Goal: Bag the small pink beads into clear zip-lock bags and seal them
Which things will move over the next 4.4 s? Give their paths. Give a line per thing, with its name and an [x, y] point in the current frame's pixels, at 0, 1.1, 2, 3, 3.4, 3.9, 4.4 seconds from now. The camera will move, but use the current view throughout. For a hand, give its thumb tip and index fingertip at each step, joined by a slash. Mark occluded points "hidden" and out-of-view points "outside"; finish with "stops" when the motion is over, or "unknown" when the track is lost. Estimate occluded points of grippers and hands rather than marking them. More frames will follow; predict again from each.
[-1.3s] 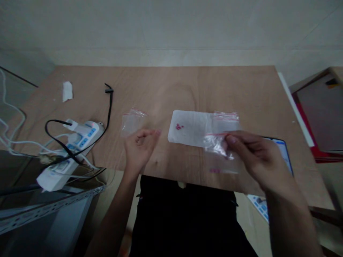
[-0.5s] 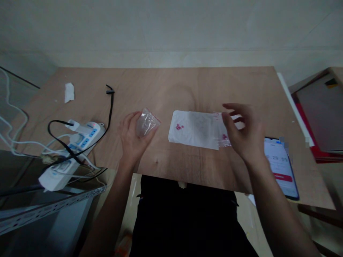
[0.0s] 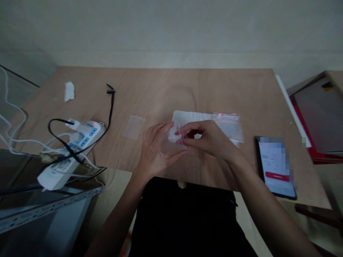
clear zip-lock bag: [173, 140] [164, 145] [167, 145] [180, 139] [184, 142] [190, 144] [227, 130]
left hand: [188, 151]/[176, 124] [177, 146]/[170, 136] [183, 144]/[178, 135] [174, 132]/[173, 134] [184, 134]/[181, 137] [189, 136]/[189, 138] [144, 120]/[135, 116]
right hand: [180, 141]/[176, 139] [181, 125]/[177, 127] [172, 142]/[168, 145] [186, 132]/[186, 137] [184, 135]/[183, 136] [194, 135]/[189, 138] [234, 117]/[235, 110]

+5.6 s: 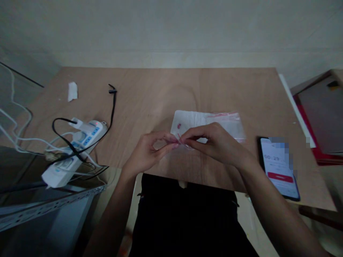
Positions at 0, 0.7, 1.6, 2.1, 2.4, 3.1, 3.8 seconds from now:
clear zip-lock bag: [175, 144] [166, 151] [168, 146] [174, 142] [181, 143] [186, 144] [196, 144]
left hand: [178, 146]/[179, 143] [181, 151]/[173, 145] [182, 146]/[175, 138] [185, 148]/[175, 132] [177, 136]/[175, 137] [186, 138]/[180, 142] [193, 138]/[191, 139]
right hand: [183, 142]/[176, 146] [180, 125]/[174, 125] [170, 139]/[167, 145] [182, 141]/[181, 142] [189, 138]/[187, 134] [189, 139]/[189, 138] [194, 138]/[197, 143]

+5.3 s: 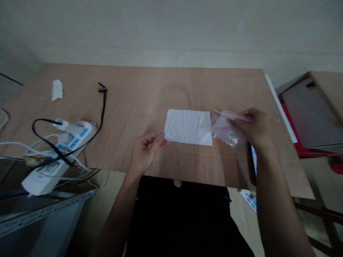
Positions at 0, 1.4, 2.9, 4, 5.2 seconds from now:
stack of zip-lock bags with pink beads: [227, 128] [128, 125] stops
clear zip-lock bag: hidden hidden [180, 129] [190, 138] [206, 119]
left hand: [165, 133]/[167, 143] [118, 124]/[110, 114] [186, 134]/[186, 133] [182, 135]/[182, 139] [179, 117]/[179, 127]
right hand: [229, 121]/[236, 118] [155, 121]/[155, 113] [186, 134]/[177, 125] [182, 155]/[184, 124] [200, 129]/[198, 108]

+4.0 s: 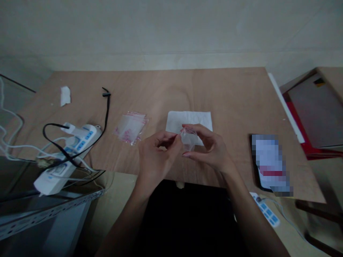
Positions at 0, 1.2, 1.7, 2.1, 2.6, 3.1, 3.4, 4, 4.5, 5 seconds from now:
clear zip-lock bag: [189, 140] [204, 121] [220, 119] [221, 121] [191, 124] [187, 125] [221, 114] [223, 115] [228, 122] [228, 122]
left hand: [180, 137]/[181, 141] [179, 119]/[178, 129] [191, 117]/[190, 120] [188, 115]/[187, 117] unknown
right hand: [181, 157]/[182, 126] [199, 131]/[196, 110] [210, 120]/[224, 111] [211, 121]/[220, 112] [186, 128]/[183, 122] [189, 127]/[187, 116] [212, 113]/[221, 102] [215, 117]/[227, 105] [182, 141]/[182, 141] [185, 127]/[185, 129]

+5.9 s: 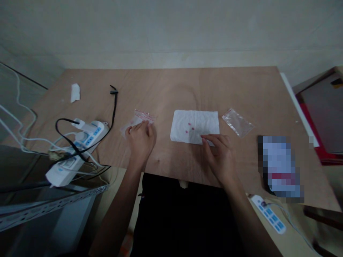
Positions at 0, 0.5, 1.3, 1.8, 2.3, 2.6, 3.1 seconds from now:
clear zip-lock bag: [141, 121] [149, 120] [210, 132] [205, 144] [209, 142] [212, 134] [209, 131]
left hand: [151, 126]/[151, 124] [150, 120]/[155, 120] [219, 122]/[211, 127] [220, 137]/[202, 142] unknown
right hand: [204, 141]/[200, 138] [196, 130]/[193, 122] [215, 129]/[199, 129] [213, 143]/[194, 150] [211, 137]/[196, 145] [210, 127]/[208, 142] [218, 129]/[208, 119]

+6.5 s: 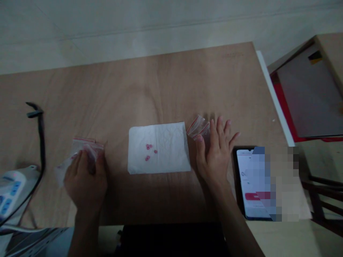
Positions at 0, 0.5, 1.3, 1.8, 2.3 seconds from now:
clear zip-lock bag: [202, 133] [209, 140] stops
clear zip-lock bag: [86, 154] [83, 156] [80, 165] [103, 174] [148, 205]
left hand: [103, 156]/[91, 150] [96, 161]/[96, 157] [89, 176]/[92, 169] [103, 184]/[110, 179] [137, 206]/[137, 226]
right hand: [198, 139]/[211, 119] [195, 152]/[201, 132] [80, 163]/[81, 174] [114, 192]/[93, 173] [160, 197]/[144, 172]

